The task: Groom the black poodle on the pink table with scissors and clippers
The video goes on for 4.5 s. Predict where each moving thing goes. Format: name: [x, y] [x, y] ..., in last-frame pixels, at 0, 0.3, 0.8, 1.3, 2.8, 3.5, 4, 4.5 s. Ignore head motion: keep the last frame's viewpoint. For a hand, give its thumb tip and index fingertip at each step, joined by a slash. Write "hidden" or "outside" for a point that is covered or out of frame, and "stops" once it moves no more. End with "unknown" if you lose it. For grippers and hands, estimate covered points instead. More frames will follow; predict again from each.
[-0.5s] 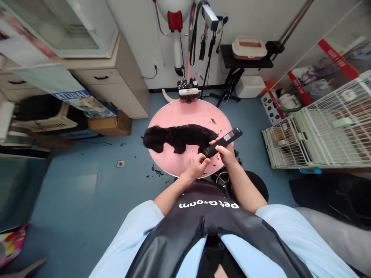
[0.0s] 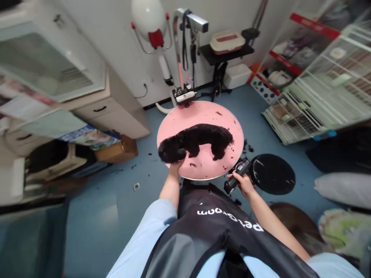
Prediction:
black poodle: [205, 137] [206, 138] [207, 138] [204, 138] [171, 130] [176, 131] [176, 138] [176, 138]
black electric clippers: [237, 176] [222, 188] [214, 202] [199, 194] hidden [176, 145] [171, 153] [176, 154]
right hand: [232, 173]/[233, 173] [218, 184]/[219, 185] [212, 196]/[211, 197] [192, 190]/[196, 188] unknown

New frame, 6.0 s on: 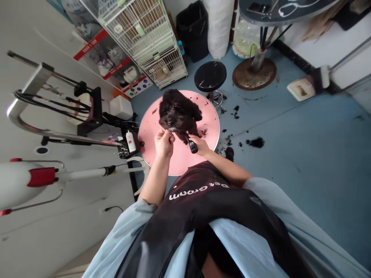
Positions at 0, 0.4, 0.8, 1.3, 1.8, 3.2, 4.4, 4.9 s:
black electric clippers: [191, 144] [191, 149] [193, 141] [202, 137] [193, 139] [193, 139] [240, 115] [188, 98]
left hand: [172, 126]/[167, 134] [176, 128]/[168, 135] [176, 130]/[168, 136] [176, 128]/[170, 135] [172, 129]/[169, 135] [175, 130]/[173, 136] [168, 128]/[174, 124] [175, 130]/[177, 124]
right hand: [190, 146]/[188, 140] [190, 146]/[186, 140] [192, 143]/[190, 138] [196, 139]/[196, 131] [188, 142]/[188, 135] [185, 141]/[188, 135] [237, 119]/[235, 117] [189, 105]/[185, 102]

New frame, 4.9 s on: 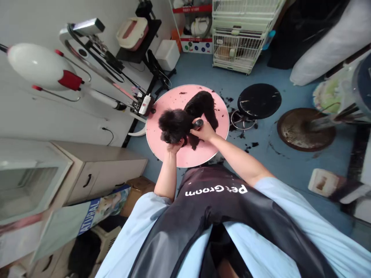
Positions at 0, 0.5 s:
black poodle: [187, 119] [180, 123]
right hand: [191, 131]/[193, 125] [184, 134]/[189, 130]

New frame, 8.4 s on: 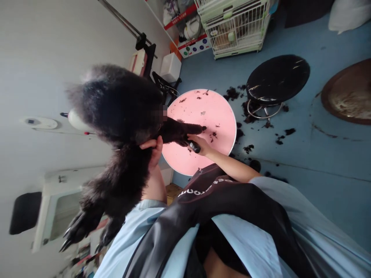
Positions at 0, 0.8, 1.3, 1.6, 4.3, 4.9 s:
black poodle: hidden [134, 139] [132, 139] [132, 139] hidden [137, 125]
black electric clippers: [192, 145] [189, 147] [188, 151] [186, 147] [195, 124] [186, 146]
right hand: [190, 149]/[189, 141] [190, 149]/[187, 143] [190, 150]/[184, 143] [190, 149]/[185, 143] [187, 127]/[190, 125] [181, 144]/[184, 140]

